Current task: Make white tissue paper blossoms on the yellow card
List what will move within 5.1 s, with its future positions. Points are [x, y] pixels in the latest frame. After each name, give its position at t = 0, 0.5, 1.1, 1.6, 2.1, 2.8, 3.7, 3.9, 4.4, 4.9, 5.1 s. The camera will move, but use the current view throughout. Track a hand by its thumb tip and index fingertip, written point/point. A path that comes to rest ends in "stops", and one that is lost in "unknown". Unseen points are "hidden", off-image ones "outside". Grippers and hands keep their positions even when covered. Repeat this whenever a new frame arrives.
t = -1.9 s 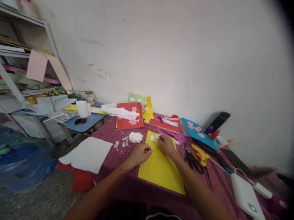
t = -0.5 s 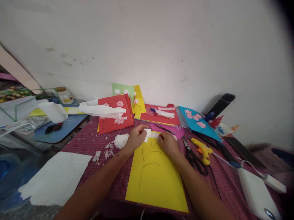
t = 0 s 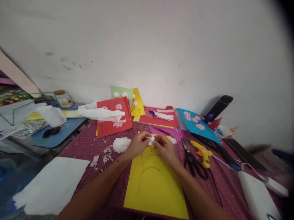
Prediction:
left hand: [150, 140]/[151, 137] [151, 141]/[152, 140] [153, 140]/[153, 140] [153, 141]/[153, 140] [154, 141]/[151, 142] [151, 136]/[152, 140] [156, 144]/[156, 138] [156, 145]/[157, 139] [154, 144]/[152, 140] stops
right hand: [155, 142]/[154, 140] [155, 142]/[154, 142] [156, 140]/[154, 143] [154, 142]/[153, 141] [157, 142]/[158, 141] [155, 144]/[154, 142] [156, 142]/[157, 146] stops

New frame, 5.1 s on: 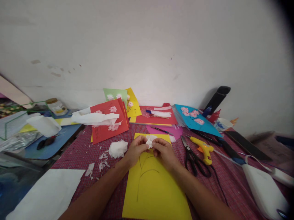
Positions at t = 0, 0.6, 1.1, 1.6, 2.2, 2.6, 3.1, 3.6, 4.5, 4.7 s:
small stack of white tissue squares: [149, 143] [149, 142] [147, 141] [129, 147] [109, 162] [114, 161] [117, 164] stops
thin white tissue square: hidden hidden [153, 140] [146, 143] hidden hidden hidden hidden hidden hidden
left hand: [150, 145]/[148, 143] [149, 145]/[147, 143] [148, 143]/[145, 142] [129, 149]/[127, 148] [110, 163]/[107, 164] [115, 165]/[113, 165] [117, 167]/[115, 166] stops
right hand: [153, 144]/[153, 146] [155, 141]/[155, 146] [157, 139]/[157, 143] [149, 144]/[151, 144] [125, 144]/[124, 144] [119, 163]/[119, 159] [122, 163]/[122, 164] [122, 169]/[121, 169] [118, 173]/[119, 169] [118, 171]/[120, 169]

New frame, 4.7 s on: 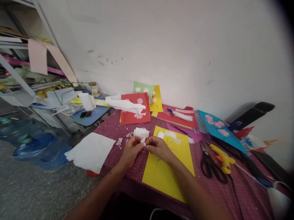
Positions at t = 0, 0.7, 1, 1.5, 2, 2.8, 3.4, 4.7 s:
left hand: [144, 143]/[143, 143] [145, 144]/[143, 143] [145, 145]/[143, 144] [148, 147]/[148, 138] stops

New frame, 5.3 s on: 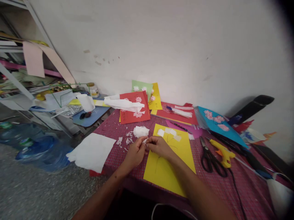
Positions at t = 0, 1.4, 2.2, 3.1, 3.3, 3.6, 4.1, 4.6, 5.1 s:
thin white tissue square: hidden hidden hidden hidden hidden [147, 141] [146, 127] [143, 132] [146, 130]
left hand: [145, 144]/[148, 138] [145, 143]/[146, 145] [146, 143]/[148, 142] [144, 142]/[146, 141] [143, 141]/[144, 140] [140, 139]/[141, 138] [137, 137]/[138, 137] [139, 138]/[140, 137] [139, 140]/[140, 138]
right hand: [147, 146]/[147, 147] [148, 142]/[147, 144] [147, 143]/[147, 146] [146, 143]/[148, 146] [147, 142]/[150, 146] [149, 142]/[151, 145] [148, 128]/[151, 131] [147, 136]/[146, 133] [150, 129]/[150, 131]

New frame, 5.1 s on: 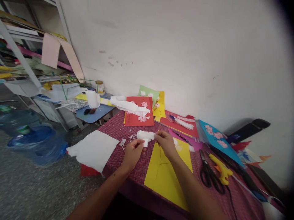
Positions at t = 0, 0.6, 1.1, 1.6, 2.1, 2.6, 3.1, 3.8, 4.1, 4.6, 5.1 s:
small stack of white tissue squares: [145, 143] [146, 144] [149, 144] [150, 145] [151, 145] [151, 145] [150, 145] [146, 143] [144, 141] [146, 143] [151, 144]
thin white tissue square: hidden hidden hidden hidden hidden hidden hidden [153, 144] [152, 134] hidden hidden
left hand: [143, 144]/[144, 142] [146, 147]/[145, 144] [148, 147]/[148, 143] [148, 147]/[151, 145] [149, 148]/[151, 146] [149, 148]/[151, 147] [148, 147]/[151, 147] [144, 143]/[145, 143] [141, 141]/[142, 141] [144, 143]/[145, 143] [149, 148]/[151, 147]
right hand: [155, 135]/[155, 137] [151, 149]/[149, 150] [150, 148]/[150, 147] [152, 148]/[150, 149] [152, 148]/[151, 150] [152, 148]/[153, 151] [149, 152]/[150, 150] [155, 147]/[155, 150] [154, 136]/[154, 139] [154, 143]/[153, 144] [152, 148]/[152, 149]

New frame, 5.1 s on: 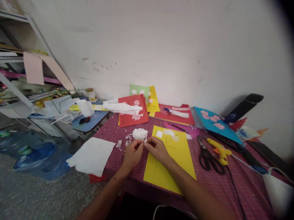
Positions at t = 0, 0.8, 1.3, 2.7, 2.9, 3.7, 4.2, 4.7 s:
small stack of white tissue squares: [145, 141] [145, 142] [145, 143] [140, 140] [138, 139] [140, 141] [145, 141] [145, 141]
left hand: [143, 144]/[146, 143] [143, 144]/[145, 145] [143, 144]/[145, 145] [137, 140]/[137, 140] [135, 139]/[136, 140] [139, 141]/[141, 142] [142, 144]/[145, 142] [143, 144]/[146, 142]
right hand: [146, 144]/[147, 145] [146, 144]/[147, 145] [146, 144]/[147, 147] [149, 141]/[151, 143] [150, 139]/[152, 143] [145, 142]/[144, 142] stops

